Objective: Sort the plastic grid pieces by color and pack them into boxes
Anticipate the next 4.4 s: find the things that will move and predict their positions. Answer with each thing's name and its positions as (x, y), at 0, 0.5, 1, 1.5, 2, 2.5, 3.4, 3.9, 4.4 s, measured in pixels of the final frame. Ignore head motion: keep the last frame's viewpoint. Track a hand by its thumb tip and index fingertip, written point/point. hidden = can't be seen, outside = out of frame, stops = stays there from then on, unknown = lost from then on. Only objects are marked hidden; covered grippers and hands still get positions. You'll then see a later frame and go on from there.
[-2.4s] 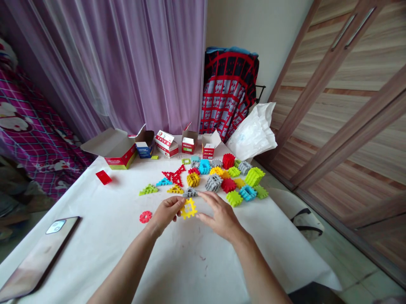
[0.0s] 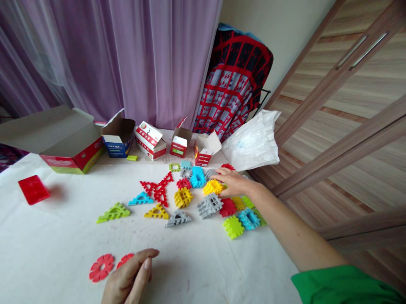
red triangle grid piece: (166, 179) (166, 179) (166, 179) (162, 183) (160, 168) (159, 178) (146, 180) (134, 182) (134, 182)
red triangle grid piece: (148, 187) (148, 187) (148, 187) (148, 187) (148, 187) (148, 187) (147, 186) (160, 168) (160, 176)
left hand: (151, 265)/(158, 255) (144, 258)/(152, 252) (75, 227)/(91, 220) (70, 221)/(92, 215) (72, 220)/(93, 215) (74, 220)/(93, 215) stops
right hand: (220, 196)/(209, 178) (223, 194)/(209, 179) (165, 186)/(161, 186) (167, 182)/(163, 181) (163, 170)/(159, 164) (169, 178)/(162, 176) (148, 185)/(150, 184) (159, 167)/(159, 167) (159, 174)/(159, 176)

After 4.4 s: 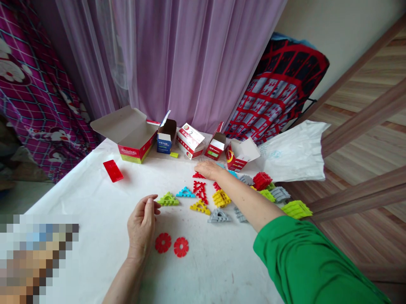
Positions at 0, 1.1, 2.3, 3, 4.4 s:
red triangle grid piece: (200, 192) (200, 192) (200, 192) (200, 192) (208, 182)
right hand: (199, 172)/(197, 174) (196, 174)/(194, 169) (183, 176)/(182, 176) (201, 178)/(202, 176) (205, 179)/(206, 177)

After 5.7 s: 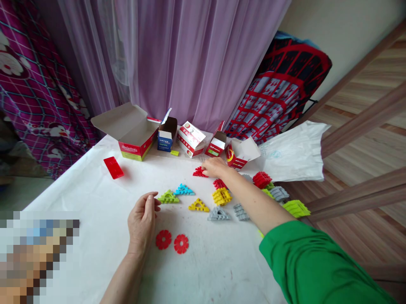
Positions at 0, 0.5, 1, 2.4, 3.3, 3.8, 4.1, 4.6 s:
red translucent rectangular piece: (113, 167) (113, 167) (113, 167) (113, 167) (143, 166) (153, 165) (181, 170) (186, 176)
small lime green piece: (175, 153) (175, 153) (175, 153) (175, 153) (175, 153) (175, 153) (175, 153) (182, 158)
left hand: (154, 195)/(157, 195) (153, 195)/(158, 195) (152, 195)/(157, 195) (134, 195)/(130, 187) (133, 177)/(125, 172) (148, 172)/(145, 160) (168, 168)/(169, 164) unknown
right hand: (204, 172)/(204, 172) (202, 174)/(202, 173) (189, 188)/(181, 180) (195, 189)/(190, 188) (220, 208)/(210, 206) (279, 183)/(272, 178) (285, 177)/(282, 172) (287, 174)/(282, 170)

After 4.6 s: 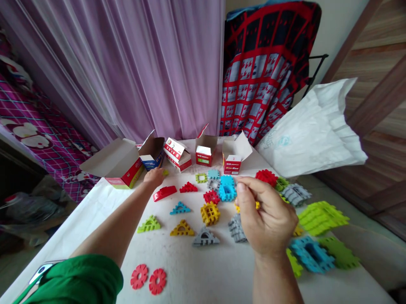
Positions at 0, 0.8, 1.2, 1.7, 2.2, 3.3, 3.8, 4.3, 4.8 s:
small lime green piece: (169, 177) (181, 184) stops
right hand: (241, 186)/(236, 182) (277, 186)/(270, 179) (275, 184)/(268, 178) (286, 184)/(278, 178) (285, 189)/(279, 182) outside outside (174, 301)/(183, 296) (234, 262)/(225, 263)

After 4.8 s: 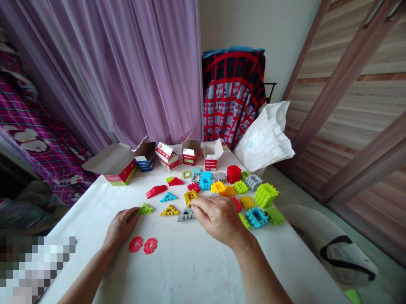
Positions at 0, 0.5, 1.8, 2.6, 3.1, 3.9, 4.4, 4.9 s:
large red and green cardboard box: (119, 167) (119, 167) (111, 177) (111, 205) (111, 204) (114, 205) (112, 210) (118, 209)
left hand: (138, 214)/(140, 210) (133, 207)/(134, 205) (103, 185)/(104, 189) (96, 233)/(102, 233) (89, 235)/(92, 224) (109, 231)/(109, 228) (109, 242)/(110, 238) (109, 242)/(109, 233)
right hand: (195, 204)/(191, 208) (235, 186)/(229, 184) (223, 188)/(221, 183) (229, 227)/(223, 223) (193, 230)/(190, 231) (196, 227)/(194, 227) stops

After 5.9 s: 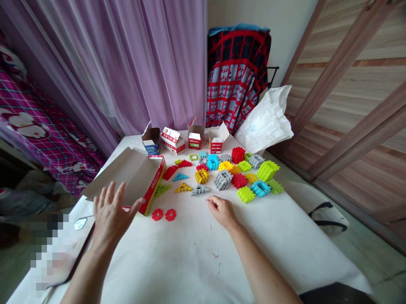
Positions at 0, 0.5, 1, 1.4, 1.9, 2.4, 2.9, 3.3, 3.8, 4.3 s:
large red and green cardboard box: (140, 182) (144, 183) (143, 184) (143, 185) (134, 189) (134, 189) (145, 191) (146, 189) (137, 195) (138, 195)
lime green triangle grid stack: (162, 190) (162, 190) (162, 190) (162, 190) (162, 190) (159, 197) (198, 214) (210, 210) (214, 210) (214, 210)
left hand: (137, 198)/(124, 185) (144, 201)/(132, 187) (146, 203)/(134, 191) (141, 202)/(129, 192) (133, 210)/(119, 198) (133, 210)/(119, 197) (148, 214)/(134, 201) (147, 212)/(133, 200) (138, 217)/(122, 205) (138, 217)/(123, 205)
right hand: (209, 202)/(205, 202) (209, 203)/(206, 203) (209, 203)/(206, 203) (208, 204)/(204, 204) (168, 192)/(159, 188) (165, 198)/(160, 194) (207, 216)/(198, 212) (219, 214)/(212, 208) (158, 222)/(159, 215) (165, 216)/(163, 209)

